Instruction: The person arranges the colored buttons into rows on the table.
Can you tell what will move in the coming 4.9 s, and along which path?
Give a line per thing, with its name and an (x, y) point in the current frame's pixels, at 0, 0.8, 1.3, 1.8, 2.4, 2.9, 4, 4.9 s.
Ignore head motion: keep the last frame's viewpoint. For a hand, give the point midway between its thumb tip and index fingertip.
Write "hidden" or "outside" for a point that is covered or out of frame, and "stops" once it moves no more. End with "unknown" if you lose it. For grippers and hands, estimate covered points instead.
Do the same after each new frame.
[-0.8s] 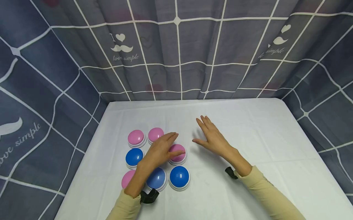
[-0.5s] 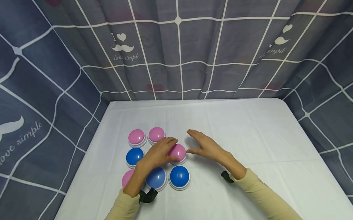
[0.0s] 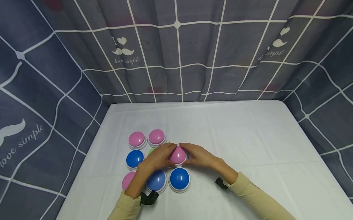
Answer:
pink button: (178, 155) (178, 154) (180, 141) (179, 136) stops
left hand: (175, 157) (175, 154) (177, 141) (176, 135) (176, 136) (175, 135) (177, 177) (176, 180)
right hand: (180, 156) (179, 155) (182, 142) (181, 137) (182, 137) (182, 137) (182, 173) (180, 179)

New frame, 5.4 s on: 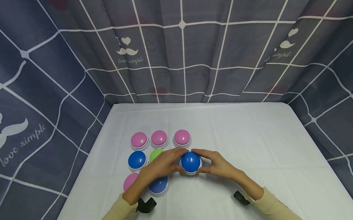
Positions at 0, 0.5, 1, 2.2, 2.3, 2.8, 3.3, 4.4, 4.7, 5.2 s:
dark blue button: (191, 163) (201, 144) (201, 139) stops
left hand: (186, 163) (197, 145) (198, 139) (198, 138) (198, 139) (197, 138) (179, 132) (154, 142) stops
right hand: (193, 163) (203, 144) (204, 138) (204, 137) (204, 137) (203, 135) (189, 130) (160, 139) stops

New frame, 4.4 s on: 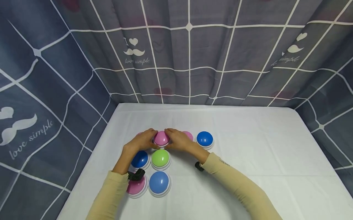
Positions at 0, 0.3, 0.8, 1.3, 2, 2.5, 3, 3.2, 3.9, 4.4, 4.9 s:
pink button: (161, 139) (161, 139) (161, 139) (163, 134) (197, 131) (219, 134) (226, 139) (225, 139) stops
left hand: (158, 142) (157, 141) (157, 141) (159, 136) (193, 133) (216, 135) (222, 140) (221, 142) (221, 142) (221, 143) (217, 137)
right hand: (163, 140) (162, 140) (162, 140) (165, 135) (200, 133) (224, 136) (230, 141) (229, 142) stops

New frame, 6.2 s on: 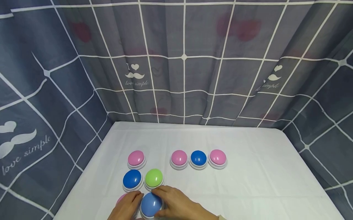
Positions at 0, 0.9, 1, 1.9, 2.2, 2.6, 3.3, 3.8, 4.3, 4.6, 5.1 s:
light blue button: (151, 205) (163, 196) (166, 192) (178, 178) (177, 178) (176, 178) (178, 175) stops
green button: (154, 178) (154, 178) (154, 178) (154, 178) (154, 178) (154, 178) (154, 178) (153, 178) (158, 176) (171, 171) (200, 176)
left hand: (144, 213) (158, 200) (163, 195) (174, 183) (173, 183) (172, 183) (150, 184) (148, 183) (153, 180) (168, 175) (194, 180)
right hand: (150, 207) (161, 198) (167, 193) (180, 181) (178, 182) (178, 181) (155, 183) (153, 181) (158, 178) (173, 174) (202, 180)

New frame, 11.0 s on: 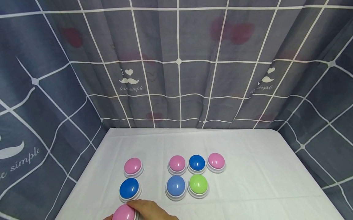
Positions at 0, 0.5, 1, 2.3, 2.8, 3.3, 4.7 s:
pink button: (124, 215) (125, 215) (140, 202) (215, 177) (226, 180) (223, 184) (224, 182)
right hand: outside outside (140, 204) (219, 181) (230, 184) (227, 188) (190, 169)

